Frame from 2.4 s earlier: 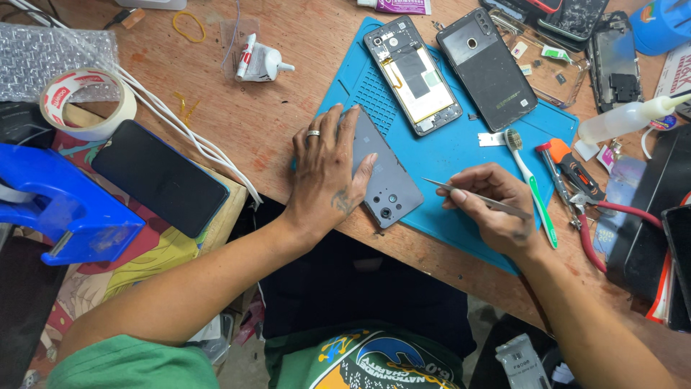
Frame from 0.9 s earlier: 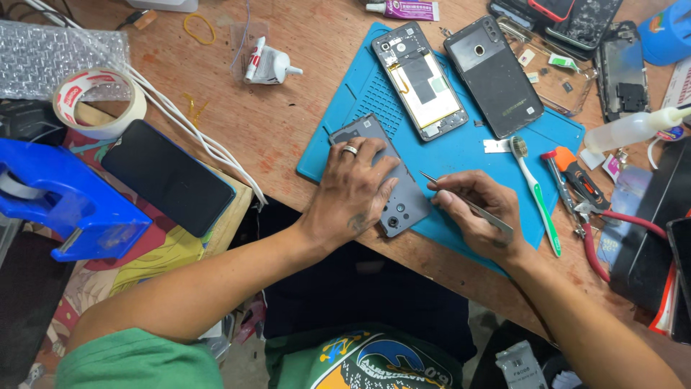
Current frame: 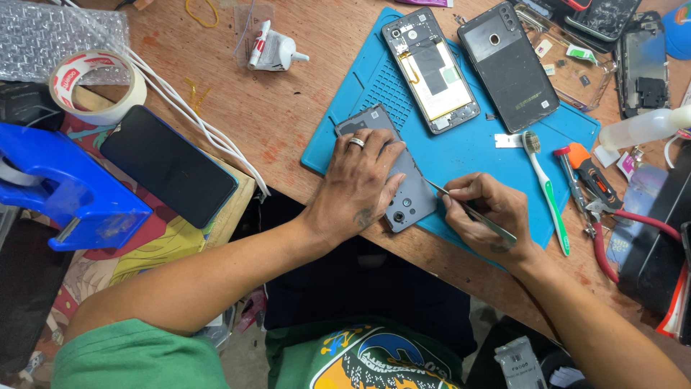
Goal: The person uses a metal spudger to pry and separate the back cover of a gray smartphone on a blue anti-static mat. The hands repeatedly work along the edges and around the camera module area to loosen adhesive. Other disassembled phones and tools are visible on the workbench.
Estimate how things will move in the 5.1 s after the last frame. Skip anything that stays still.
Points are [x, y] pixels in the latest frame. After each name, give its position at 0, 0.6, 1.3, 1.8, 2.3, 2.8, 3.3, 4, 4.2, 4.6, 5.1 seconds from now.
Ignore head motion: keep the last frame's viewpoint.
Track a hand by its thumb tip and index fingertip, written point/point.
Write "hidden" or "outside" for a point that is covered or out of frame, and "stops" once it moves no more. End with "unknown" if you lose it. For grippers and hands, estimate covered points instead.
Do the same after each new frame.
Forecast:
metal tweezers (pry tool): [471, 210] [464, 207] [468, 210] [468, 209] [469, 208] [471, 207] [457, 198] [458, 200] [456, 200] [464, 201] [459, 192]
right hand: [447, 197]/[457, 198] [441, 192]/[451, 195] [443, 196]/[453, 197] [443, 194]/[453, 198] [444, 193]/[454, 197] [446, 192]/[458, 195] [433, 185]/[444, 187] [435, 185]/[447, 188] [433, 186]/[443, 189] [437, 185]/[450, 189] [434, 182]/[446, 182]

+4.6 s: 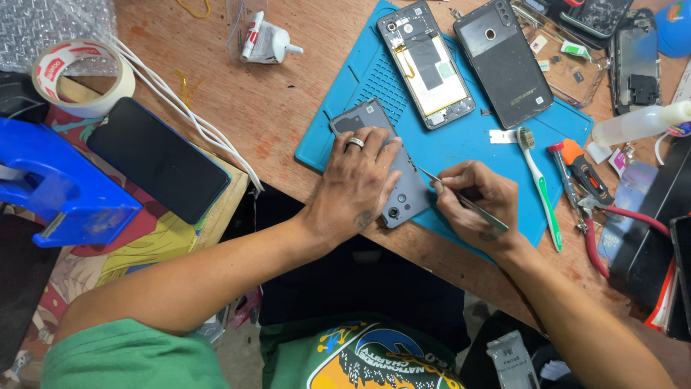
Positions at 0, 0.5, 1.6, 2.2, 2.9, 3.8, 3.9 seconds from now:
metal tweezers (pry tool): [464, 199] [459, 190] [475, 199] [478, 188] [472, 190] [490, 182] [488, 183]
left hand: [399, 176]/[397, 142] [401, 176]/[401, 143] [421, 152]/[410, 159] [409, 333]/[397, 308] [426, 161]/[413, 153] [414, 158]/[409, 137] [415, 150]/[411, 137]
right hand: [437, 183]/[450, 187] [434, 180]/[446, 180] [447, 189]/[458, 190] [453, 176]/[461, 177] [449, 179]/[458, 178] [466, 170]/[475, 171] [465, 171]/[473, 172]

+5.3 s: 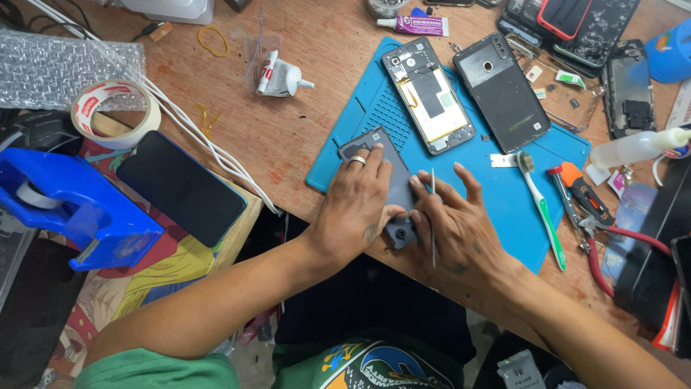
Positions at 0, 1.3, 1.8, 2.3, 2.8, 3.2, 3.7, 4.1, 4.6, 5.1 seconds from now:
metal tweezers (pry tool): [433, 217] [463, 258] [438, 218] [525, 244] [479, 230] [440, 225] [502, 228] [481, 218] [456, 210] [453, 214]
left hand: [404, 211]/[383, 166] [409, 214]/[383, 177] [406, 213]/[384, 173] [408, 215]/[381, 182] [409, 211]/[384, 178] [394, 190]/[386, 179] [384, 164]/[377, 143] [387, 169]/[380, 146] [404, 195]/[392, 150] [403, 195]/[390, 149]
right hand: [419, 216]/[415, 190] [441, 255]/[439, 221] [418, 218]/[420, 202] [490, 223]/[483, 233] [444, 221]/[444, 215] [423, 225]/[418, 207] [490, 213]/[457, 195] [460, 201]/[446, 188] [436, 200]/[441, 196] [434, 199]/[442, 197]

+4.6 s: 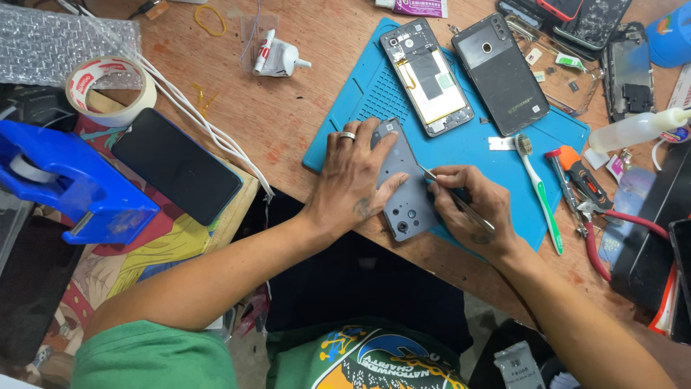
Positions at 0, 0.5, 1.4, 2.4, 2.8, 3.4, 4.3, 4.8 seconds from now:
metal tweezers (pry tool): [457, 198] [454, 202] [458, 196] [480, 172] [481, 178] [481, 175] [482, 186] [484, 190]
left hand: [405, 181]/[393, 135] [404, 182]/[392, 135] [404, 184]/[392, 137] [424, 190]/[418, 156] [428, 169]/[410, 152] [432, 171]/[410, 151] [434, 170]/[409, 144] [420, 157]/[410, 148]
right hand: [437, 187]/[442, 183] [435, 186]/[443, 184] [437, 181]/[444, 181] [467, 162]/[460, 155] [464, 163]/[451, 160] [468, 161]/[453, 156] [471, 161]/[449, 147] [475, 164]/[448, 148]

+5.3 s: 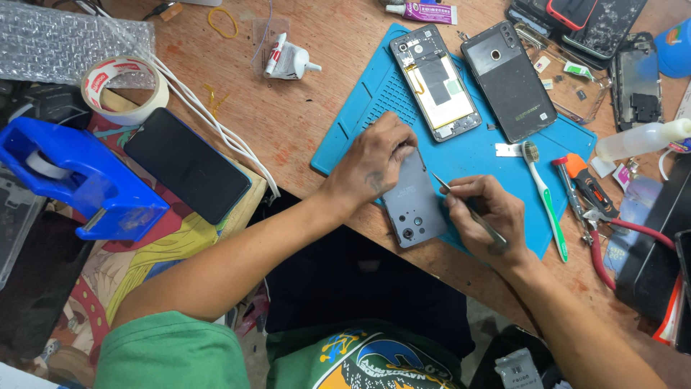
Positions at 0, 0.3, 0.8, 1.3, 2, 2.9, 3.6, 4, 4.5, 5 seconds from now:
metal tweezers (pry tool): [469, 207] [453, 207] [453, 206] [451, 204] [457, 192] [476, 199] [461, 203] [472, 201] [467, 207] [442, 208]
left hand: [410, 152]/[412, 146] [410, 168]/[408, 137] [411, 170]/[409, 140] [412, 170]/[410, 140] [413, 169]/[417, 142] [409, 151]/[408, 152] [421, 172]/[423, 160] [425, 169]/[420, 168] [420, 159]/[414, 163] [408, 142]/[404, 150]
right hand: [451, 196]/[455, 192] [438, 196]/[443, 194] [439, 194]/[444, 192] [434, 190]/[441, 190] [438, 182]/[443, 179] [455, 186]/[462, 187] [442, 189]/[449, 188] [451, 189]/[458, 189] [441, 198]/[447, 191] [424, 205]/[424, 191]

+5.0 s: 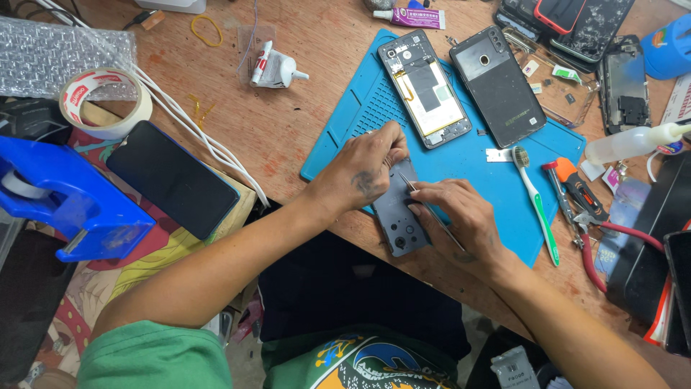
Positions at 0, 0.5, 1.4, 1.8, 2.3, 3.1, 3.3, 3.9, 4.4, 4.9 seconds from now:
metal tweezers (pry tool): [433, 213] [424, 219] [430, 209] [436, 207] [442, 214] [471, 204] [478, 193] [473, 195] [470, 195] [461, 195]
left hand: [398, 148]/[394, 156] [407, 144]/[399, 157] [389, 146]/[369, 160] [391, 168]/[388, 166] [407, 164]/[394, 167] [397, 162]/[401, 163] [420, 301]/[413, 295] [434, 254]/[415, 251] [402, 185]/[396, 141] [402, 198]/[400, 156]
right hand: [415, 210]/[414, 196] [406, 217]/[402, 198] [409, 207]/[407, 190] [413, 203]/[410, 188] [416, 207]/[415, 195] [452, 195]/[451, 182] [459, 183]/[459, 173] [451, 186]/[454, 174] [452, 184]/[450, 173] [438, 186]/[430, 176]

